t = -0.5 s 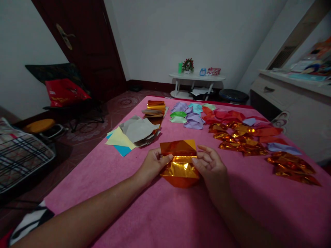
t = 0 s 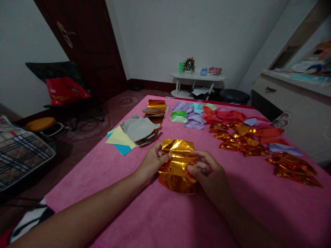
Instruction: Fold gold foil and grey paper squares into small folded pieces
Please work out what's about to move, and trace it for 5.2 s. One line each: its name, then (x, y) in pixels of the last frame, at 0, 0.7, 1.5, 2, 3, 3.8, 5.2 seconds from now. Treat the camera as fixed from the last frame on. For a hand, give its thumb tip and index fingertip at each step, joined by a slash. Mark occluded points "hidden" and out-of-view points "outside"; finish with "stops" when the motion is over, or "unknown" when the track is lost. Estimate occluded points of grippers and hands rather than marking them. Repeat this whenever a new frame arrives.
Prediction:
gold foil paper with grey backing: (177, 166) (182, 164) (183, 163) (184, 169) (185, 163) (187, 155) (184, 158)
left hand: (177, 154)/(172, 145) (178, 166)/(178, 153) (178, 160)/(175, 163) (183, 168)/(181, 160) (171, 149)/(166, 154) (174, 154)/(169, 149) (173, 154)/(169, 141)
right hand: (189, 166)/(189, 155) (188, 168)/(188, 154) (192, 162)/(197, 157) (185, 168)/(191, 169) (194, 160)/(194, 159) (196, 157)/(194, 153) (189, 167)/(189, 172)

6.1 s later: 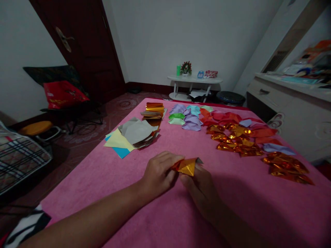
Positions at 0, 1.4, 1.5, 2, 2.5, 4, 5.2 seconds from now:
gold foil paper with grey backing: (186, 166) (181, 165) (182, 166) (182, 162) (181, 161) (171, 160) (170, 156)
left hand: (178, 169)/(187, 160) (171, 160)/(171, 151) (174, 164)/(177, 163) (174, 182)/(178, 169) (174, 162)/(173, 163) (168, 160)/(173, 162) (168, 165)/(169, 167)
right hand: (181, 175)/(183, 182) (193, 164)/(190, 165) (193, 165)/(188, 169) (194, 177)/(191, 173) (191, 164)/(192, 169) (191, 172)/(179, 170) (175, 169)/(173, 169)

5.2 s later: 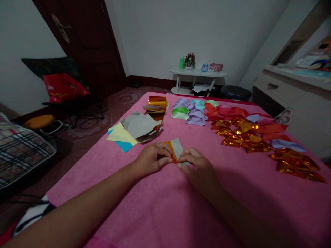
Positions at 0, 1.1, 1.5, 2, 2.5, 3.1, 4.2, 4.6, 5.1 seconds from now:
gold foil paper with grey backing: (174, 151) (175, 152) (175, 152) (174, 152) (179, 153) (179, 161) (183, 161) (179, 158) (179, 157)
left hand: (173, 160)/(173, 162) (175, 163)/(177, 163) (173, 164)/(174, 165) (172, 163)/(176, 162) (173, 163)/(177, 166) (177, 163)/(176, 163) (189, 155)/(190, 157) (168, 168)/(185, 170) (180, 173)/(182, 169)
right hand: (180, 163)/(178, 164) (181, 167)/(179, 167) (180, 170)/(175, 169) (180, 171)/(179, 165) (180, 168)/(180, 173) (181, 165)/(178, 168) (190, 167)/(182, 162) (188, 168)/(184, 170) (188, 170)/(185, 172)

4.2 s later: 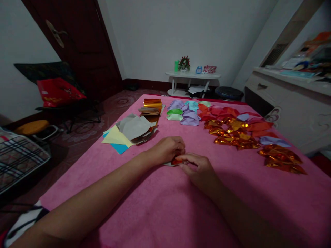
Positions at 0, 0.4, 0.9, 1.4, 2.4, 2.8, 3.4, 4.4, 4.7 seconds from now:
left hand: (182, 154)/(184, 157) (162, 167)/(178, 168) (173, 172)/(176, 168) (175, 169)/(175, 166) (175, 167)/(173, 166) (173, 166)/(173, 170) (175, 167)/(174, 165) (171, 160)/(173, 153) (168, 158)/(170, 151)
right hand: (183, 165)/(175, 161) (182, 167)/(177, 169) (181, 168)/(178, 171) (182, 166)/(180, 171) (183, 167)/(184, 171) (181, 171)/(181, 173) (183, 168)/(184, 173) (182, 165)/(182, 165) (183, 166)/(180, 168)

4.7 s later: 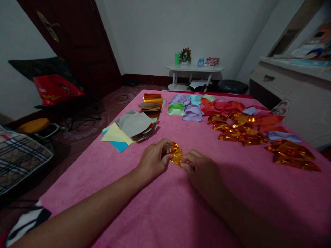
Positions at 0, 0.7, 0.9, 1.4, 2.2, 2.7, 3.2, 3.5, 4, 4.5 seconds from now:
left hand: (170, 155)/(173, 148) (176, 163)/(172, 147) (176, 163)/(173, 149) (176, 171)/(178, 164) (166, 165)/(174, 167) (167, 174)/(170, 173) (169, 172)/(169, 173) (168, 171)/(171, 173) (169, 174)/(173, 175) (164, 157)/(161, 170)
right hand: (186, 163)/(183, 166) (187, 164)/(184, 160) (184, 165)/(183, 159) (188, 167)/(181, 168) (184, 165)/(179, 168) (178, 165)/(179, 169) (179, 163)/(180, 167) (180, 163)/(181, 167) (179, 161)/(176, 165) (173, 171)/(167, 170)

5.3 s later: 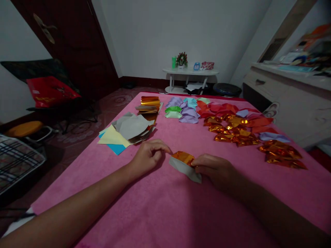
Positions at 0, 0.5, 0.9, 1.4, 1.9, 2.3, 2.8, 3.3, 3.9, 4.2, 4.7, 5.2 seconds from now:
gold foil paper with grey backing: (185, 166) (187, 165) (187, 165) (187, 165) (188, 165) (187, 164) (187, 159) (184, 157) (184, 153) (184, 150) (184, 153) (182, 150)
left hand: (162, 151)/(173, 153) (172, 167)/(183, 162) (168, 165)/(184, 165) (178, 165)/(180, 167) (179, 172)/(183, 168) (179, 171)/(183, 168) (178, 160)/(178, 166) (177, 157)/(175, 156) (179, 155)/(179, 155) (183, 152)/(181, 152) (182, 148)/(180, 153) (175, 142)/(176, 149)
right hand: (200, 169)/(194, 172) (206, 166)/(196, 166) (209, 171)/(198, 167) (199, 165)/(197, 168) (199, 166)/(194, 163) (201, 169)/(193, 168) (197, 159)/(196, 165) (195, 156)/(197, 158) (190, 153)/(190, 153) (192, 151)/(189, 155) (188, 154)/(188, 158) (192, 152)/(191, 160)

